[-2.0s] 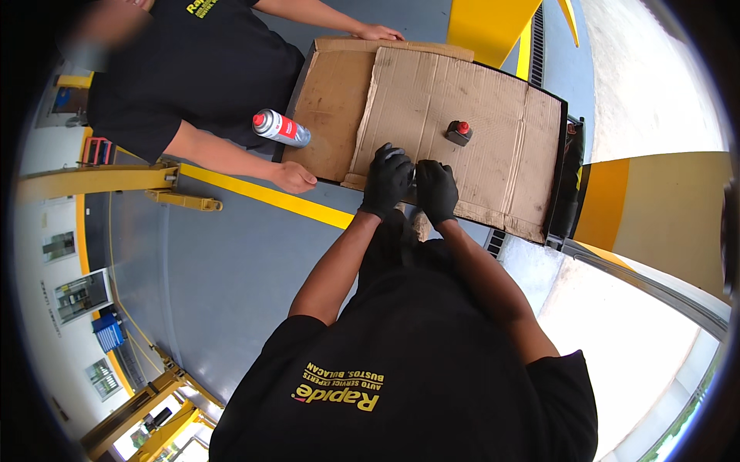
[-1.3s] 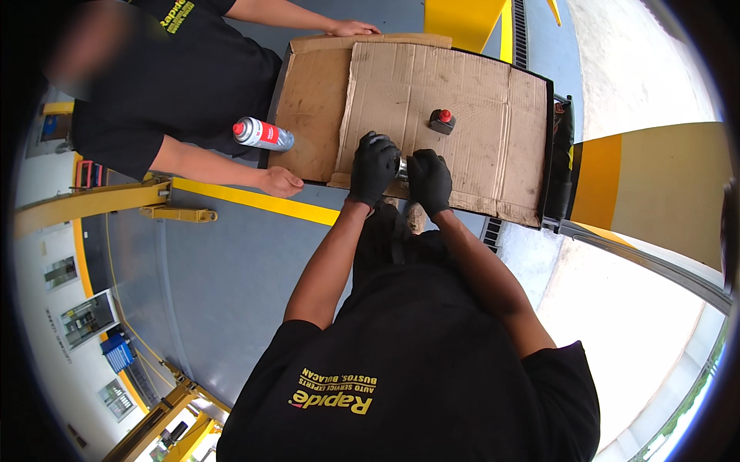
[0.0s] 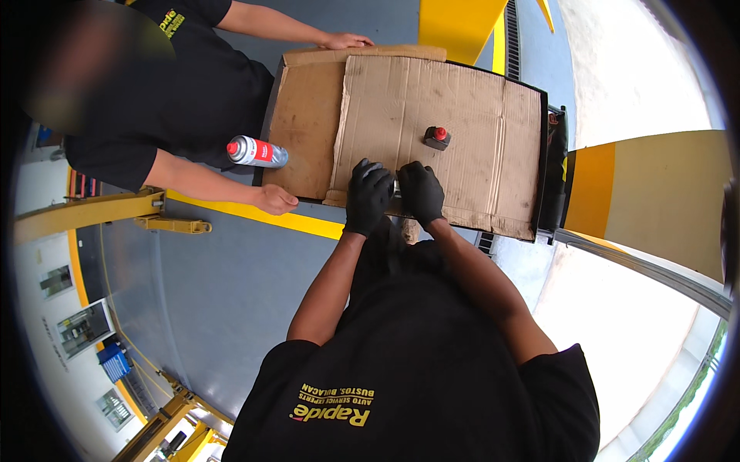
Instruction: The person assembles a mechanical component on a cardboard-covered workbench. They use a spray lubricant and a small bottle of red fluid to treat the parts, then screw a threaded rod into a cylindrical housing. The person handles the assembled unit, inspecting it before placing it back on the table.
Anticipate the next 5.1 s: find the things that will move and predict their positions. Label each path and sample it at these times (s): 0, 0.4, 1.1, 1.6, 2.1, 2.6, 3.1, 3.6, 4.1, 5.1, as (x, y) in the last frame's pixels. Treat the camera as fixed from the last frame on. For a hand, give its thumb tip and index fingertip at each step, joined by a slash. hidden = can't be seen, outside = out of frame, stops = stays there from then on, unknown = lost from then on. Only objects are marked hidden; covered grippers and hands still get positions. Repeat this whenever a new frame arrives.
left hand: (388, 183)/(391, 177) (387, 184)/(390, 178) (388, 179)/(393, 164) (389, 154)/(375, 149) (379, 171)/(370, 157) (379, 167)/(372, 155) (384, 160)/(376, 151) (384, 158)/(376, 151) (383, 155)/(374, 148) (361, 148)/(360, 136)
right hand: (403, 172)/(405, 172) (400, 178)/(403, 180) (404, 177)/(408, 176) (433, 163)/(443, 158) (422, 173)/(426, 168) (398, 179)/(403, 177) (407, 169)/(410, 168) (402, 176)/(404, 174) (401, 175)/(403, 172) (351, 175)/(347, 151)

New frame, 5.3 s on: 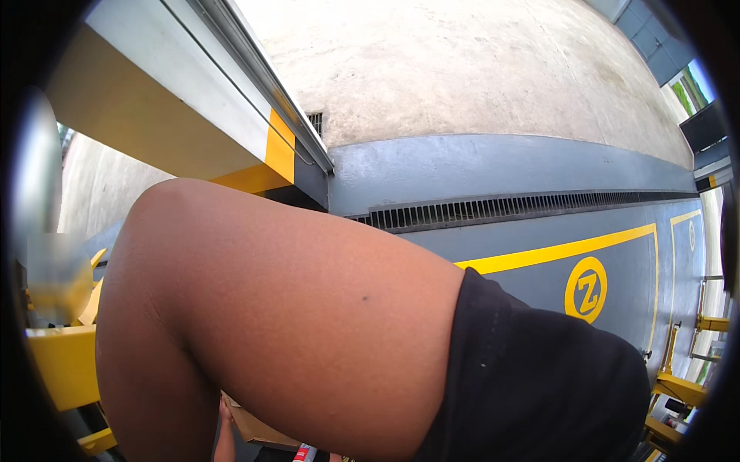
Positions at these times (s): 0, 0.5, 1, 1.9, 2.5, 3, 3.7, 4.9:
left hand: (293, 381)/(284, 381) (281, 387)/(273, 386) (301, 378)/(294, 381) (288, 373)/(287, 378) (290, 376)/(288, 379) (295, 380)/(286, 384) (289, 378)/(285, 381) (287, 364)/(287, 369)
right hand: (203, 431)/(193, 426) (200, 386)/(186, 368) (288, 335)/(283, 330) (288, 357)/(290, 353) (290, 360)/(292, 354) (294, 363)/(294, 357) (292, 362)/(294, 358) (288, 361)/(289, 357)

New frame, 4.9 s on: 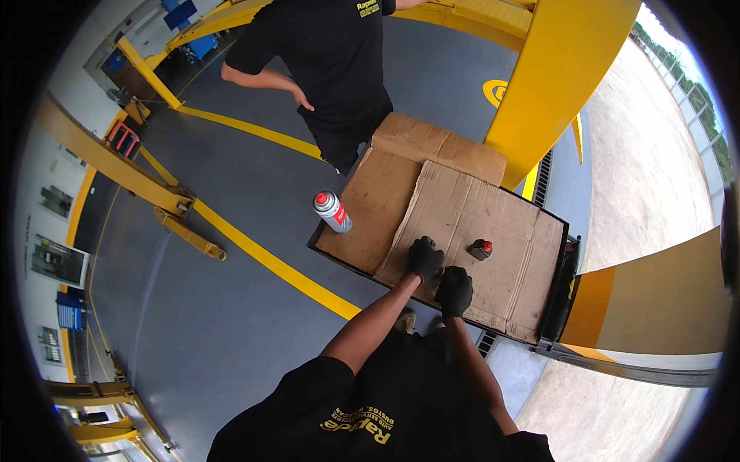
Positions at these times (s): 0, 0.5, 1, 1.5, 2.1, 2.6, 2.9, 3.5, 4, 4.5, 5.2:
left hand: (444, 252)/(438, 245) (449, 253)/(442, 246) (449, 255)/(442, 247) (450, 254)/(444, 245) (451, 253)/(444, 246) (449, 250)/(442, 244) (451, 253)/(446, 245) (444, 254)/(440, 246) (446, 253)/(440, 246) (436, 273)/(441, 259) (435, 276)/(441, 257)
right hand: (455, 272)/(455, 272) (459, 268)/(459, 266) (457, 273)/(457, 272) (459, 272)/(458, 271) (438, 303)/(459, 271) (451, 295)/(458, 268) (459, 290)/(465, 271) (454, 286)/(461, 267) (452, 292)/(459, 271) stops

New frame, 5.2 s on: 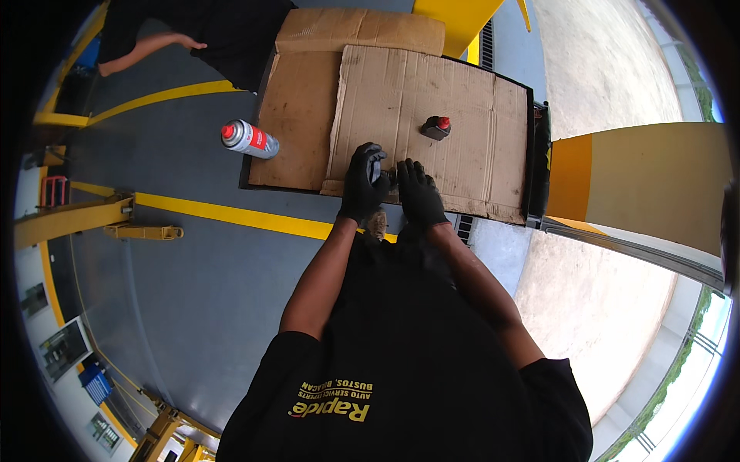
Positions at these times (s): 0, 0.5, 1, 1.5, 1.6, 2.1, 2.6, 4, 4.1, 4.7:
left hand: (380, 173)/(380, 150) (378, 170)/(380, 149) (380, 172)/(380, 150) (384, 157)/(375, 140) (380, 157)/(365, 141) (377, 174)/(376, 146) (379, 173)/(376, 147) (386, 165)/(384, 148) (386, 166)/(384, 149) (387, 159)/(384, 145)

